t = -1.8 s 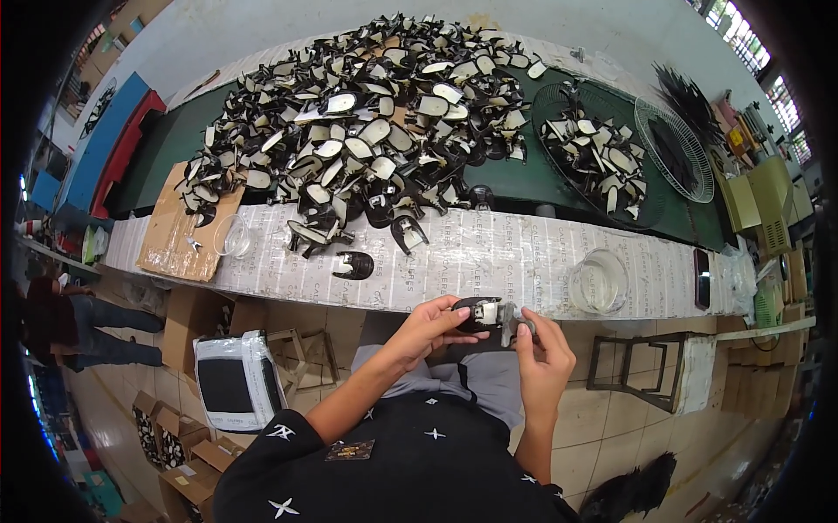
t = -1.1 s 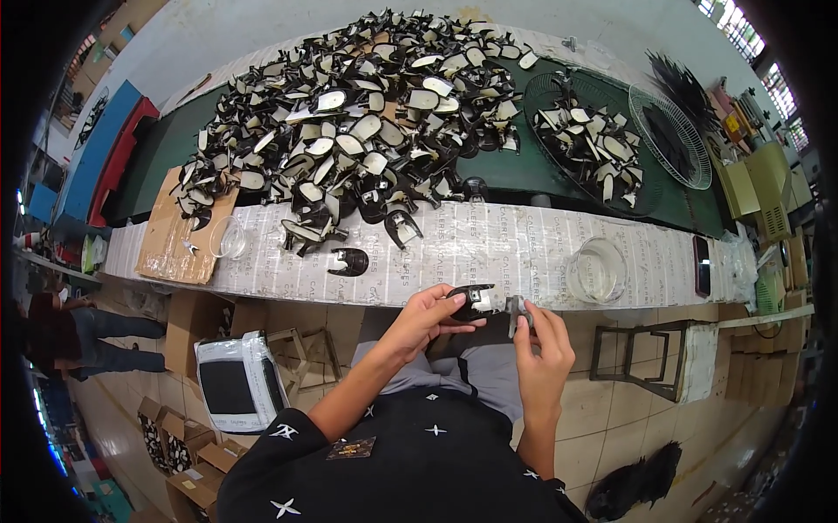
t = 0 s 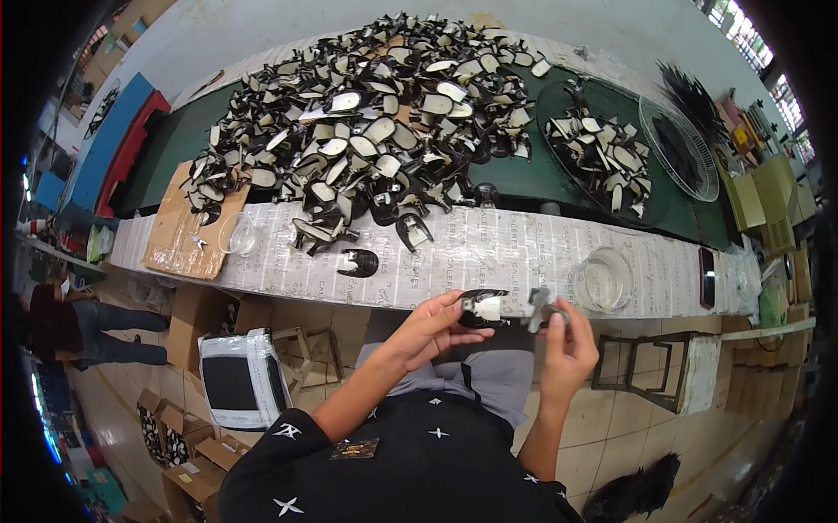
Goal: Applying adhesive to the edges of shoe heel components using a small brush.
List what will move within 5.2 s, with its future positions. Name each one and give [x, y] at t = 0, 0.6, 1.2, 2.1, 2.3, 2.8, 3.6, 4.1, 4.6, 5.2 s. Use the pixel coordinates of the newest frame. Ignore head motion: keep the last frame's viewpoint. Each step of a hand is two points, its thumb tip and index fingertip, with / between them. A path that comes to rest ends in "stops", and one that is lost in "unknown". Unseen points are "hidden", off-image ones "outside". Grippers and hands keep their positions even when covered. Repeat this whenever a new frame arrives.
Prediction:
small grey adhesive brush: [541, 309] [522, 258] [582, 298] [562, 251] [536, 248] [518, 242] [523, 242] [529, 246] [530, 245] [509, 304]
black and white shoe heel: [483, 309] [422, 335] [502, 259] [451, 285] [456, 303] [618, 128] [627, 175] stops
black and white shoe heel: [388, 165] [388, 165] [388, 165] [388, 165] [388, 165] [388, 165] [363, 145] [437, 248] [462, 308] [469, 291]
left hand: [459, 306]/[477, 301] [425, 319]/[460, 316] [523, 270]/[527, 260] [477, 303]/[506, 277] [490, 314]/[516, 303] [615, 140]/[628, 116] [388, 154]/[387, 154] [424, 241]/[438, 240] [449, 289]/[470, 298] [458, 296]/[467, 285]
right hand: [553, 316]/[558, 299] [538, 258]/[533, 246] [588, 313]/[602, 296] [587, 260]/[582, 241] [551, 251]/[546, 240] [535, 246]/[530, 235] [541, 245]/[535, 234] [545, 245]/[539, 235] [547, 243]/[540, 234] [522, 315]/[525, 300]

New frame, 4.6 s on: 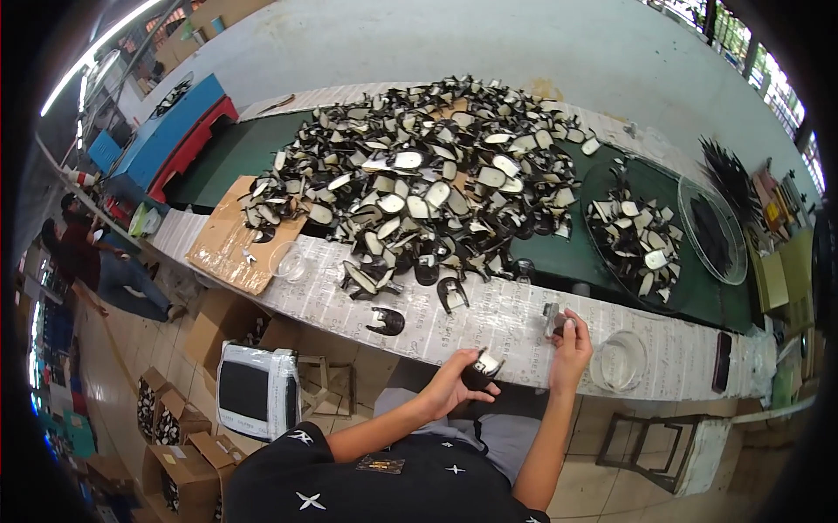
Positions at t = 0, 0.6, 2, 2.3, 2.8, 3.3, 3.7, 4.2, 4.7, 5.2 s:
small grey adhesive brush: [554, 320] [525, 373] [517, 386] [513, 380] [536, 372] [514, 381] [539, 379] [523, 385] [525, 382] [537, 380]
black and white shoe heel: [482, 370] [491, 356] [501, 369] [501, 370] [507, 369] [502, 364] [500, 365] [500, 366] [505, 372] [505, 374]
left hand: [473, 351]/[491, 362] [480, 359]/[490, 350] [494, 372]/[501, 370] [497, 373]/[502, 370] [496, 369]/[502, 368] [493, 358]/[501, 362] [489, 356]/[497, 363] [488, 357]/[498, 365] [497, 370]/[499, 372] [499, 373]/[501, 375]
right hand: [570, 320]/[565, 311] [535, 384]/[540, 371] [533, 394]/[538, 380] [523, 391]/[528, 375] [541, 385]/[547, 370] [522, 389]/[528, 374] [546, 389]/[552, 374] [533, 392]/[540, 377] [534, 390]/[540, 375] [543, 388]/[549, 374]

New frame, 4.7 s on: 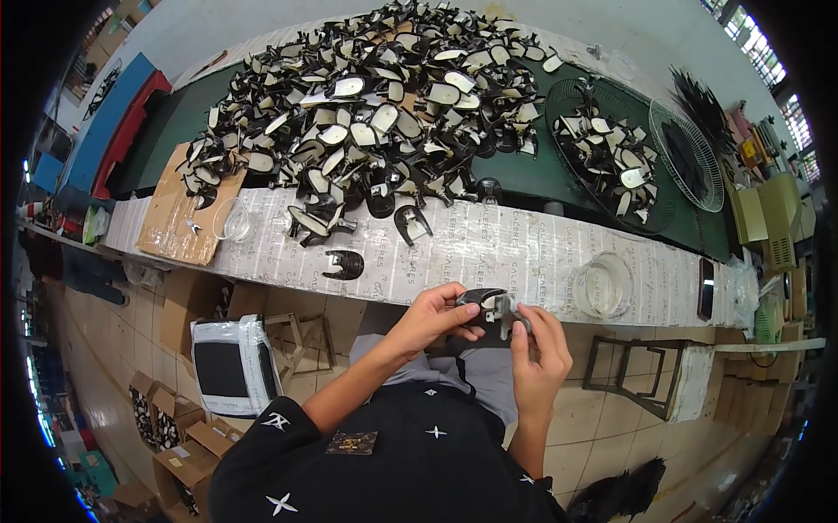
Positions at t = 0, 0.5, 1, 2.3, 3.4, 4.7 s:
small grey adhesive brush: [508, 316] [520, 312] [502, 320] [514, 247] [512, 248] [496, 308]
black and white shoe heel: [483, 305] [483, 307] [481, 302] hidden [594, 126] [594, 126]
black and white shoe heel: hidden hidden hidden hidden [445, 164] [481, 290]
left hand: [474, 304]/[476, 306] [477, 308]/[479, 309] [473, 296]/[479, 301] [542, 113]/[539, 66] [454, 167]/[446, 154] [467, 289]/[469, 283]
right hand: [519, 325]/[524, 307] [529, 320]/[533, 305] [520, 321]/[518, 306] [532, 247]/[525, 237] [531, 248]/[523, 239] [502, 325]/[507, 307]

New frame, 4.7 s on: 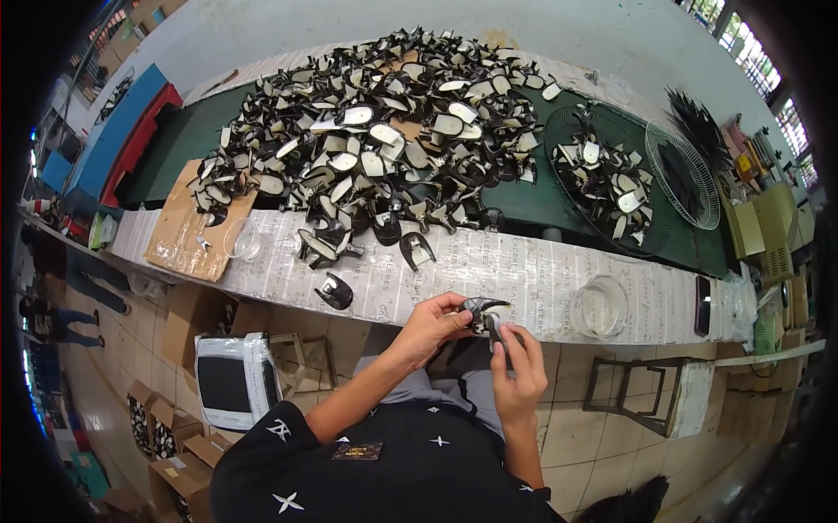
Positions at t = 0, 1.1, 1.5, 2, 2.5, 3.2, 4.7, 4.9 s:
small grey adhesive brush: [495, 329] [502, 337] [507, 332] [522, 332] [495, 335] [504, 337] [520, 326] [528, 326]
right hand: [501, 345]/[506, 328] [516, 345]/[518, 328] [513, 341]/[518, 324] [533, 340]/[538, 324] [508, 342]/[511, 325] [515, 344]/[522, 327] [525, 333]/[532, 317] [538, 333]/[543, 318]

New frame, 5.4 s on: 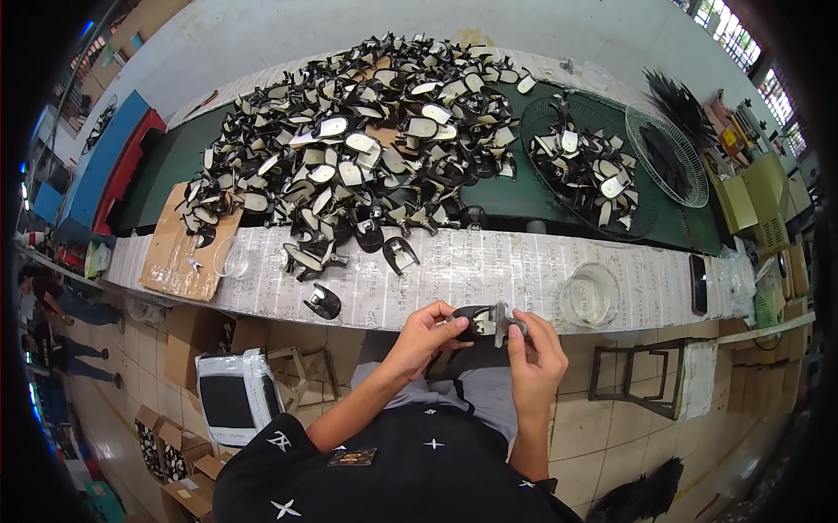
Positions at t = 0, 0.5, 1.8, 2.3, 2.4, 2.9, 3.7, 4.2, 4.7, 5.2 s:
small grey adhesive brush: [503, 324] [487, 333] [493, 273] [503, 241] [496, 243] [500, 247] [503, 252] stops
black and white shoe heel: [474, 322] [471, 320] [457, 300] hidden hidden hidden hidden hidden hidden hidden
left hand: [461, 319]/[460, 321] [457, 317]/[458, 320] [451, 302]/[464, 283] [446, 178]/[452, 178] [430, 182]/[431, 184] [425, 184]/[431, 184] [431, 189]/[438, 192] [428, 194]/[441, 187] [429, 197]/[441, 187] [468, 239]/[477, 229]
right hand: [517, 328]/[520, 314] [505, 334]/[504, 319] [508, 275]/[503, 264] [525, 250]/[523, 241] [514, 250]/[513, 242] [507, 251]/[507, 243] stops

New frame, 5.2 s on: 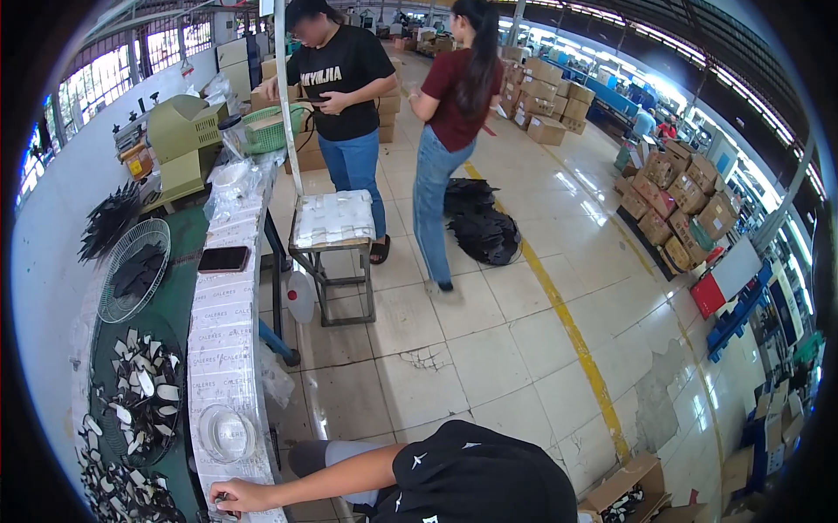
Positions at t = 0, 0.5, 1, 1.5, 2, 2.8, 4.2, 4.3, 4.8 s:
small grey adhesive brush: [224, 506] [229, 505] outside outside [219, 502] [228, 512] [216, 506] [217, 504] [228, 444]
left hand: [232, 506]/[221, 498] outside outside outside outside [118, 476]/[95, 475] outside outside outside
right hand: [219, 505]/[215, 501] [230, 493]/[219, 490] outside outside [217, 485]/[205, 488] [225, 504]/[219, 503] [213, 499]/[208, 499] [214, 496]/[209, 496] [237, 440]/[225, 435]

